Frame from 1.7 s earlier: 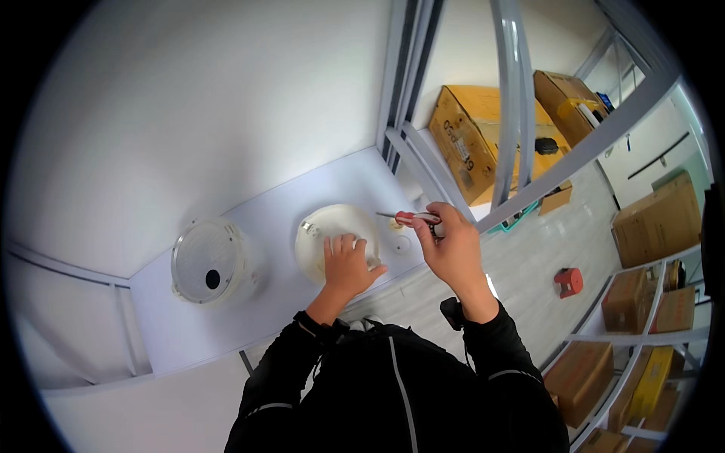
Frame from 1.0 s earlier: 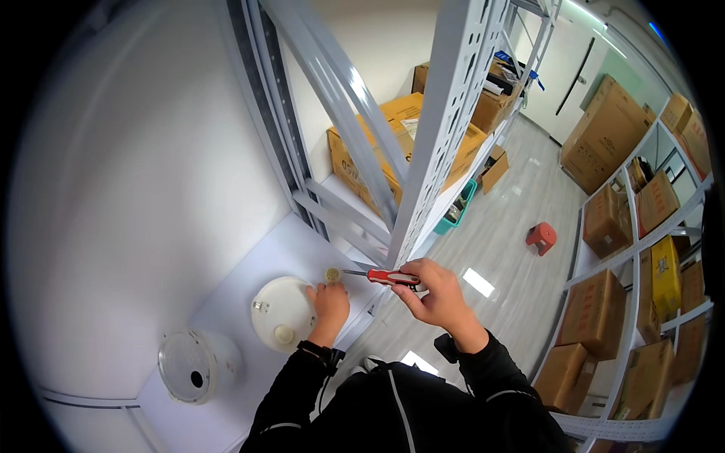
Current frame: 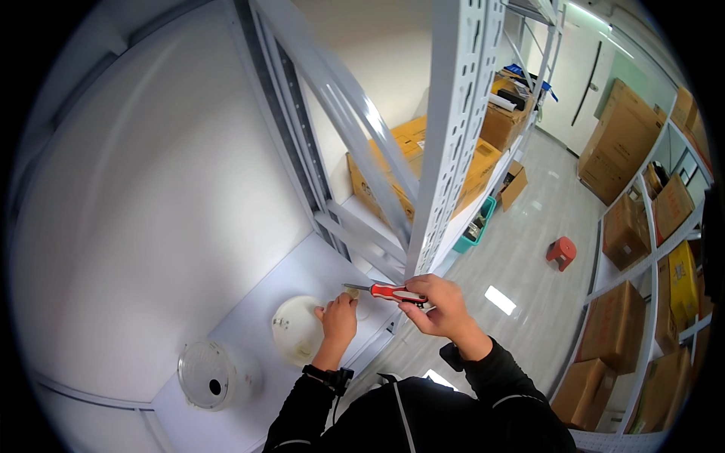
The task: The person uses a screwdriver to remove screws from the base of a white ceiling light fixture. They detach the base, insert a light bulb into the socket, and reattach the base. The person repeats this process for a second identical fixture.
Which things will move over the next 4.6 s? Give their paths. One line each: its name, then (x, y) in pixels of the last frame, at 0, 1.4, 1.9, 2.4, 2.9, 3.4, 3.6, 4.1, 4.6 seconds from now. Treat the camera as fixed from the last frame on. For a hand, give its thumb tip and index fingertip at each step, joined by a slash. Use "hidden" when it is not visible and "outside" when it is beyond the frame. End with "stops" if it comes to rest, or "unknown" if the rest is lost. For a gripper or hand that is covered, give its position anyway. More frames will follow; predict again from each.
red and white screwdriver: (389, 292) (341, 301) (335, 300) (336, 304) (344, 321) stops
small metal screw: hidden (295, 303) (290, 302) (294, 310) (324, 332) hidden hidden hidden hidden
left hand: (355, 302)/(350, 302) (289, 307)/(290, 297) (288, 307)/(287, 294) (312, 314)/(299, 299) (350, 341)/(330, 324) (357, 340)/(333, 323) stops
right hand: (400, 306)/(407, 288) (361, 307)/(364, 289) (358, 312)/(350, 291) (353, 311)/(348, 293) (353, 323)/(348, 311) (352, 327)/(347, 314) (351, 328)/(346, 315) (353, 319)/(356, 298) (351, 320)/(351, 295)

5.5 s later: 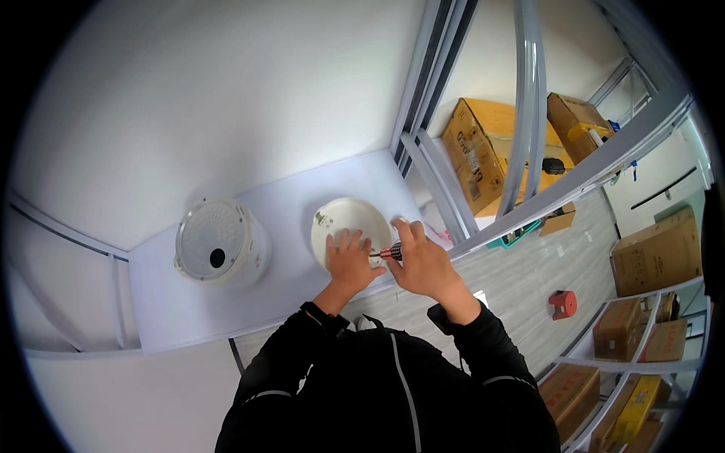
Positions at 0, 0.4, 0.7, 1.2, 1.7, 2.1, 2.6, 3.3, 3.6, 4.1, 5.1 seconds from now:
red and white screwdriver: (390, 253) (391, 251) (385, 254) (385, 254) (412, 234) (450, 239) (463, 242) (380, 233) (383, 238) (376, 235) (376, 225)
left hand: (383, 270)/(368, 241) (382, 271)/(367, 240) (382, 272)/(367, 243) (381, 272)/(367, 242) (374, 272)/(367, 244) (404, 257)/(403, 253) (401, 248)/(401, 244) (336, 263)/(334, 262) (339, 266)/(337, 264) (339, 269)/(330, 254) (348, 261)/(342, 249)
right hand: (388, 252)/(398, 224) (386, 249)/(401, 224) (391, 253)/(401, 224) (389, 257)/(392, 228) (415, 239)/(426, 218) (453, 255)/(468, 236) (460, 255)/(485, 238) (375, 241)/(382, 221) (376, 245)/(382, 225) (370, 242)/(376, 223) (371, 230)/(380, 212)

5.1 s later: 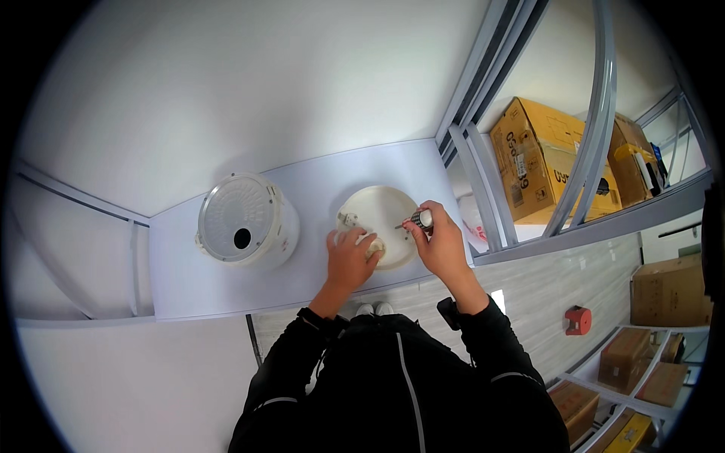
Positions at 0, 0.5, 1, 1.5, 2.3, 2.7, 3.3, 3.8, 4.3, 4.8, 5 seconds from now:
red and white screwdriver: (415, 221) (416, 217) (414, 217) (415, 218) (414, 221) (468, 224) (516, 273) (480, 247) (433, 250) (443, 257) (445, 262)
small cream round cap: (440, 219) (440, 219) (440, 219) (440, 219) (440, 219) (440, 219) (442, 224) (444, 229) (412, 241) (420, 247) (422, 251)
left hand: (379, 252)/(374, 238) (386, 281)/(392, 249) (390, 276)/(396, 254) (384, 274)/(376, 256) (378, 277)/(382, 246) (409, 262)/(406, 235) (431, 232)/(436, 218) (438, 242)/(445, 213) (403, 256)/(411, 229) (407, 255)/(418, 219) (407, 255)/(417, 226)
right hand: (409, 226)/(421, 208) (410, 223)/(423, 206) (407, 222)/(421, 206) (410, 223)/(423, 208) (408, 225)/(421, 210) (468, 236)/(496, 220) (511, 285)/(542, 278) (462, 246)/(472, 235) (420, 247)/(409, 236) (426, 257)/(421, 229) (426, 264)/(425, 230)

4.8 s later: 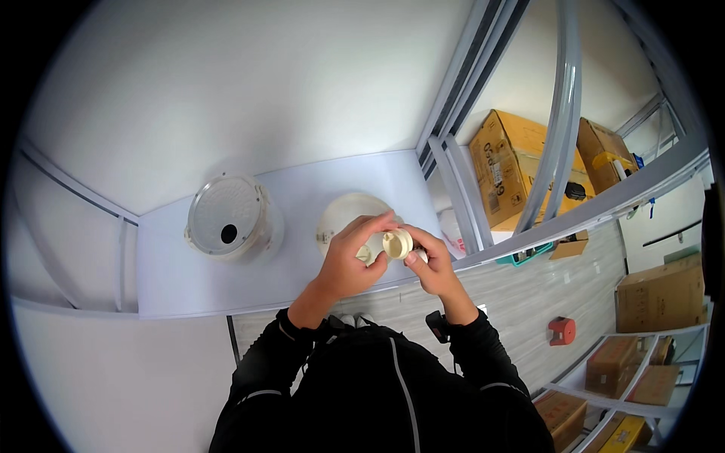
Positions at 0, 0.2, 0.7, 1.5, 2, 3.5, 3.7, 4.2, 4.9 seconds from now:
red and white screwdriver: (419, 255) (421, 258) (404, 262) hidden hidden (418, 247) (408, 249) (386, 253) (377, 238)
round white lid with handle: (353, 224) (353, 224) (358, 233) (361, 231) (359, 220) (330, 211) (349, 247) (343, 214) (296, 222)
small cream round cap: (397, 243) (399, 247) (384, 245) (360, 256) (356, 246) (319, 253) (321, 288) hidden hidden
left hand: (384, 251)/(393, 215) (384, 252)/(393, 222) (336, 253)/(308, 227) (338, 253)/(339, 232) (332, 246)/(330, 215) (290, 238)/(302, 216) (315, 247)/(337, 243) (316, 240)/(320, 221) (260, 239)/(253, 222)
right hand: (403, 254)/(398, 228) (403, 261)/(402, 228) (388, 260)/(386, 237) (372, 271)/(365, 252) (373, 264)/(363, 249) (393, 242)/(400, 225) (359, 272)/(364, 238) (355, 255)/(365, 229) (346, 253)/(353, 203)

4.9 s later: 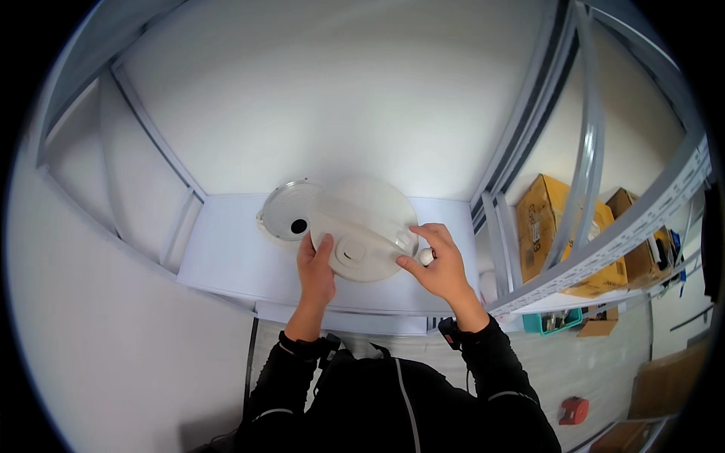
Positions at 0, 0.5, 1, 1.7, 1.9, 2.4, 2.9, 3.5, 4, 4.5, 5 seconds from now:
red and white screwdriver: (426, 256) (374, 242) (354, 223) (348, 243) (342, 252) (339, 236) (329, 243) (331, 237) (330, 240) (330, 237) (325, 236)
round white lid with handle: (362, 229) (315, 220) (301, 213) (295, 215) (292, 217) (291, 214) (282, 218) stops
white cylindrical cooker body: (289, 215) (289, 215) (289, 215) (289, 215) (289, 215) (289, 215) (289, 215) (289, 215) (289, 215) (289, 215) (273, 235)
left hand: (327, 236)/(324, 222) (290, 234)/(268, 224) (284, 228)/(259, 223) (269, 225)/(258, 204) (260, 224)/(257, 210) (270, 227)/(255, 216) (258, 225)/(252, 205) (260, 223)/(254, 208) (262, 227)/(249, 214) (284, 246)/(249, 230) (282, 247)/(249, 230)
right hand: (397, 263)/(413, 223) (347, 257)/(372, 202) (332, 235)/(343, 193) (328, 253)/(338, 218) (323, 259)/(333, 226) (318, 240)/(337, 209) (311, 251)/(325, 207) (311, 248)/(317, 209) (311, 249)/(317, 211) (304, 236)/(339, 209) (299, 238)/(324, 208)

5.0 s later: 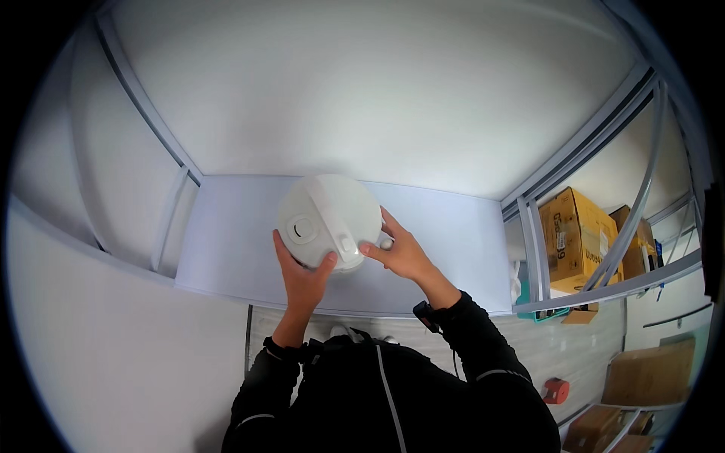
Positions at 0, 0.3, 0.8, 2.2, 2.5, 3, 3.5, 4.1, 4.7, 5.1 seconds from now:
red and white screwdriver: (385, 242) (385, 244) (387, 233) (369, 277) (279, 274) (287, 239) (287, 216) (280, 246) (278, 251) (282, 242)
round white lid with handle: (330, 222) (330, 222) (329, 221) (341, 228) (341, 228) (337, 229) (338, 248) (341, 250) (337, 246) (362, 232)
white cylindrical cooker body: (335, 249) (336, 250) (333, 251) (354, 263) (354, 263) (330, 253) (326, 266) stops
left hand: (332, 255)/(279, 230) (333, 258)/(279, 231) (303, 248)/(277, 227) (368, 278)/(360, 268) (298, 263)/(289, 268) (310, 247)/(298, 234) (300, 220)/(293, 222) (293, 245)/(289, 248) (299, 251)/(291, 232) (312, 248)/(296, 248)
right hand: (359, 247)/(376, 206) (360, 249)/(375, 207) (365, 237)/(384, 205) (409, 279)/(412, 238) (364, 262)/(364, 231) (329, 256)/(331, 225) (300, 256)/(332, 239) (301, 244)/(331, 241) (311, 235)/(338, 239) (369, 204)/(372, 224)

